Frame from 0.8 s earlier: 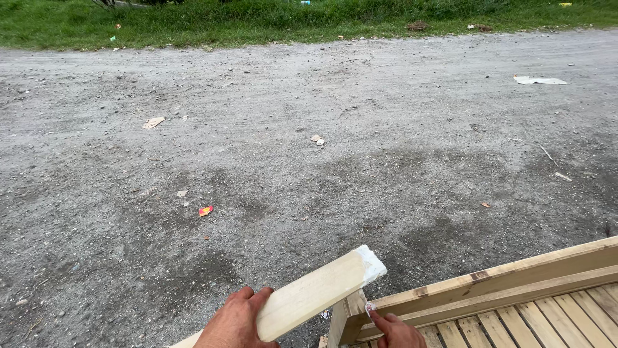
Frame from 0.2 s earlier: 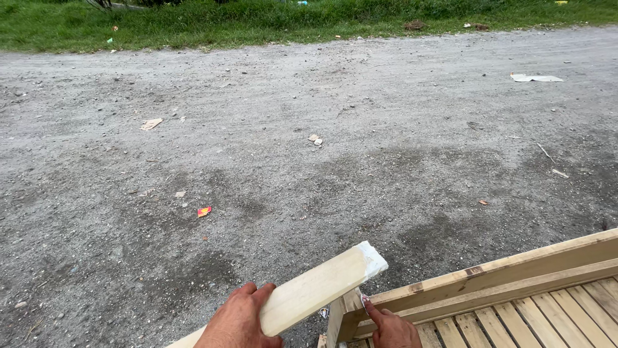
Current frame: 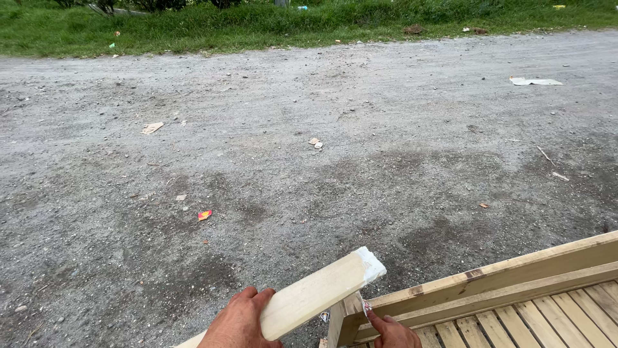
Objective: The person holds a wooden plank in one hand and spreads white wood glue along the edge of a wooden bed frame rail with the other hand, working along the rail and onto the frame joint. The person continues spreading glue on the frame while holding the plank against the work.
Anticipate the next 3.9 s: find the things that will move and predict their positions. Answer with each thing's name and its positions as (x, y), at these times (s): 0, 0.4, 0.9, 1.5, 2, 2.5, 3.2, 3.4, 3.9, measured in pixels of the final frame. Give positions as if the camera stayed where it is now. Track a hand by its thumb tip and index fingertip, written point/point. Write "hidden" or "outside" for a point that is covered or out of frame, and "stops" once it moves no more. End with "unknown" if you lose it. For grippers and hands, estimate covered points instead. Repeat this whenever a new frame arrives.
pale wooden plank with white tip: (284, 310) (281, 322) (284, 333) (273, 341) outside (253, 331) (266, 323) (269, 334) outside
left hand: outside/(271, 294) outside/(271, 302) outside/(270, 312) outside/(257, 317) outside/(230, 342) outside/(243, 307) outside/(255, 301) outside/(257, 310) outside/(281, 341)
right hand: (382, 335)/(369, 306) (393, 317)/(386, 286) (391, 321)/(383, 289) (383, 324)/(377, 290) (393, 345)/(385, 314) (384, 300)/(372, 289) (383, 287)/(370, 277) (382, 289)/(370, 281) (386, 313)/(372, 297)

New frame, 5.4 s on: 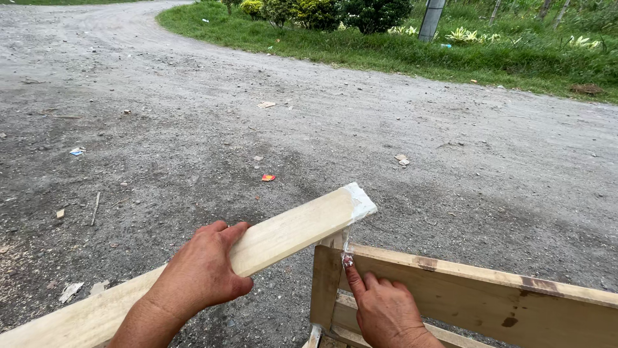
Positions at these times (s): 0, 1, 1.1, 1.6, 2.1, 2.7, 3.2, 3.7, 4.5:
pale wooden plank with white tip: (245, 252) (244, 262) (244, 262) (245, 265) (244, 264) (244, 274) (240, 273) (241, 270) (236, 266)
left hand: (242, 289)/(243, 227) (243, 299)/(243, 235) (243, 301)/(243, 236) (241, 303)/(243, 240) (241, 303)/(242, 238) (245, 313)/(244, 247) (241, 311)/(239, 245) (241, 307)/(239, 244) (240, 303)/(236, 242)
right hand: (365, 305)/(350, 262) (365, 307)/(352, 264) (366, 308)/(349, 265) (360, 315)/(352, 272) (363, 308)/(352, 262) (362, 320)/(357, 277) (357, 316)/(352, 272) (361, 311)/(344, 268) (360, 292)/(363, 243)

